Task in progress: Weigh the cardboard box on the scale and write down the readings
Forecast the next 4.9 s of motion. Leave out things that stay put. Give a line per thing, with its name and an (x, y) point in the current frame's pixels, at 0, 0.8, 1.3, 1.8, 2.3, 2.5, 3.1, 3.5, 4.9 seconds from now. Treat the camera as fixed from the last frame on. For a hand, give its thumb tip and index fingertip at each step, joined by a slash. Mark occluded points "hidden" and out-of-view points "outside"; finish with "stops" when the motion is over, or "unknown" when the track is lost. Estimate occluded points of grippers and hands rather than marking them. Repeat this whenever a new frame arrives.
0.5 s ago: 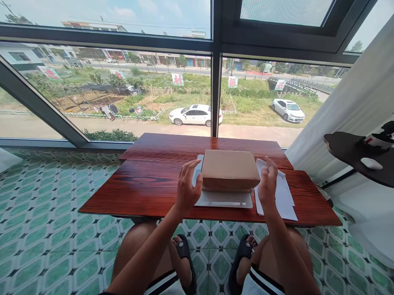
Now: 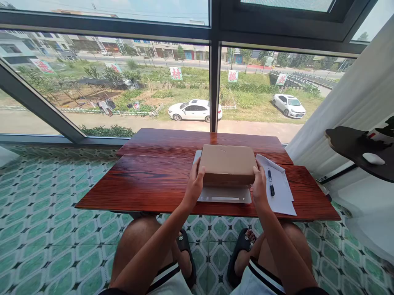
brown cardboard box: (228, 165) (229, 164) (220, 160) (195, 154) (169, 155) (165, 156) (163, 160) (163, 161) (160, 162)
left hand: (203, 167)/(201, 157) (205, 167)/(203, 157) (196, 164)/(194, 153) (169, 160)/(168, 149) (140, 162)/(138, 151) (136, 164)/(133, 153) (135, 167)/(134, 157) (135, 168)/(133, 158) (225, 208)/(228, 209)
right hand: (255, 168)/(254, 160) (255, 168)/(250, 160) (239, 165)/(244, 157) (212, 156)/(221, 145) (187, 155)/(196, 146) (181, 157)/(191, 147) (178, 160)/(186, 152) (175, 161)/(187, 152) (216, 201)/(215, 200)

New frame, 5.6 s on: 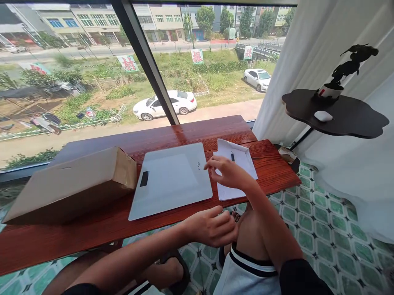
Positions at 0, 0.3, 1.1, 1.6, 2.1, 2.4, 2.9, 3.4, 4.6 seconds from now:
black and silver pen: (233, 157) (233, 157) (235, 163) (251, 153) (252, 149) (250, 149) (250, 148) (250, 147) (255, 149)
left hand: (233, 230)/(235, 226) (254, 216)/(260, 213) (250, 213)/(258, 209) stops
right hand: (214, 172)/(205, 172) (243, 160)/(230, 157) (237, 156)/(232, 154) (240, 147)/(238, 150) (237, 150)/(241, 156) (237, 150)/(241, 156) (237, 151)/(241, 156) (238, 151)/(241, 156) (242, 144)/(245, 151)

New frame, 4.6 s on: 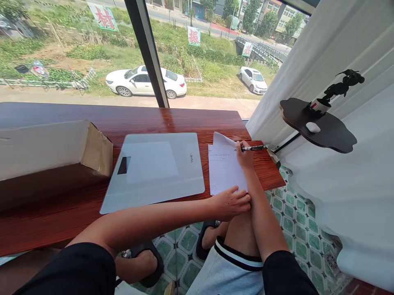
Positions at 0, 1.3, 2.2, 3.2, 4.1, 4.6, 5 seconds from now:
brown cardboard box: (53, 162) (53, 162) (53, 162) (53, 162) (49, 164) (44, 164) (41, 164)
black and silver pen: (251, 148) (232, 162) (233, 151) (235, 163) stops
left hand: (238, 209)/(243, 205) (238, 208)/(243, 207) (218, 207)/(227, 199) outside outside outside outside
right hand: (238, 142)/(239, 149) (229, 153)/(224, 147) (228, 148)/(227, 145) (136, 149)/(145, 152) (86, 153)/(106, 141) (77, 156)/(97, 143) (74, 157)/(94, 144)

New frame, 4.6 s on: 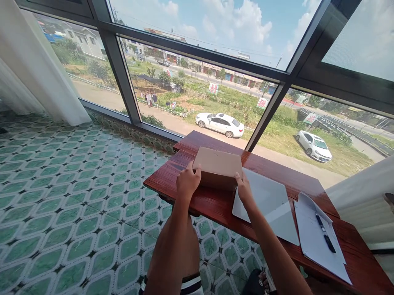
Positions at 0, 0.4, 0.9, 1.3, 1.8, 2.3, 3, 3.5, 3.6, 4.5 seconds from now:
brown cardboard box: (217, 168) (218, 168) (220, 166) (224, 165) (239, 169) (259, 177) (285, 186) (286, 190) (284, 190) (281, 192)
left hand: (198, 166)/(195, 163) (199, 166)/(196, 164) (200, 165)/(194, 161) (205, 165)/(199, 159) (220, 169)/(211, 162) (238, 177)/(229, 168) (257, 184)/(254, 175) (260, 186)/(256, 178) (259, 186)/(255, 177) (257, 185)/(252, 179)
right hand: (237, 172)/(236, 166) (238, 173)/(236, 167) (240, 173)/(239, 167) (247, 175)/(245, 168) (263, 183)/(259, 174) (285, 196)/(281, 185) (307, 208)/(306, 194) (307, 208)/(303, 198) (306, 208)/(303, 198) (301, 207)/(298, 197)

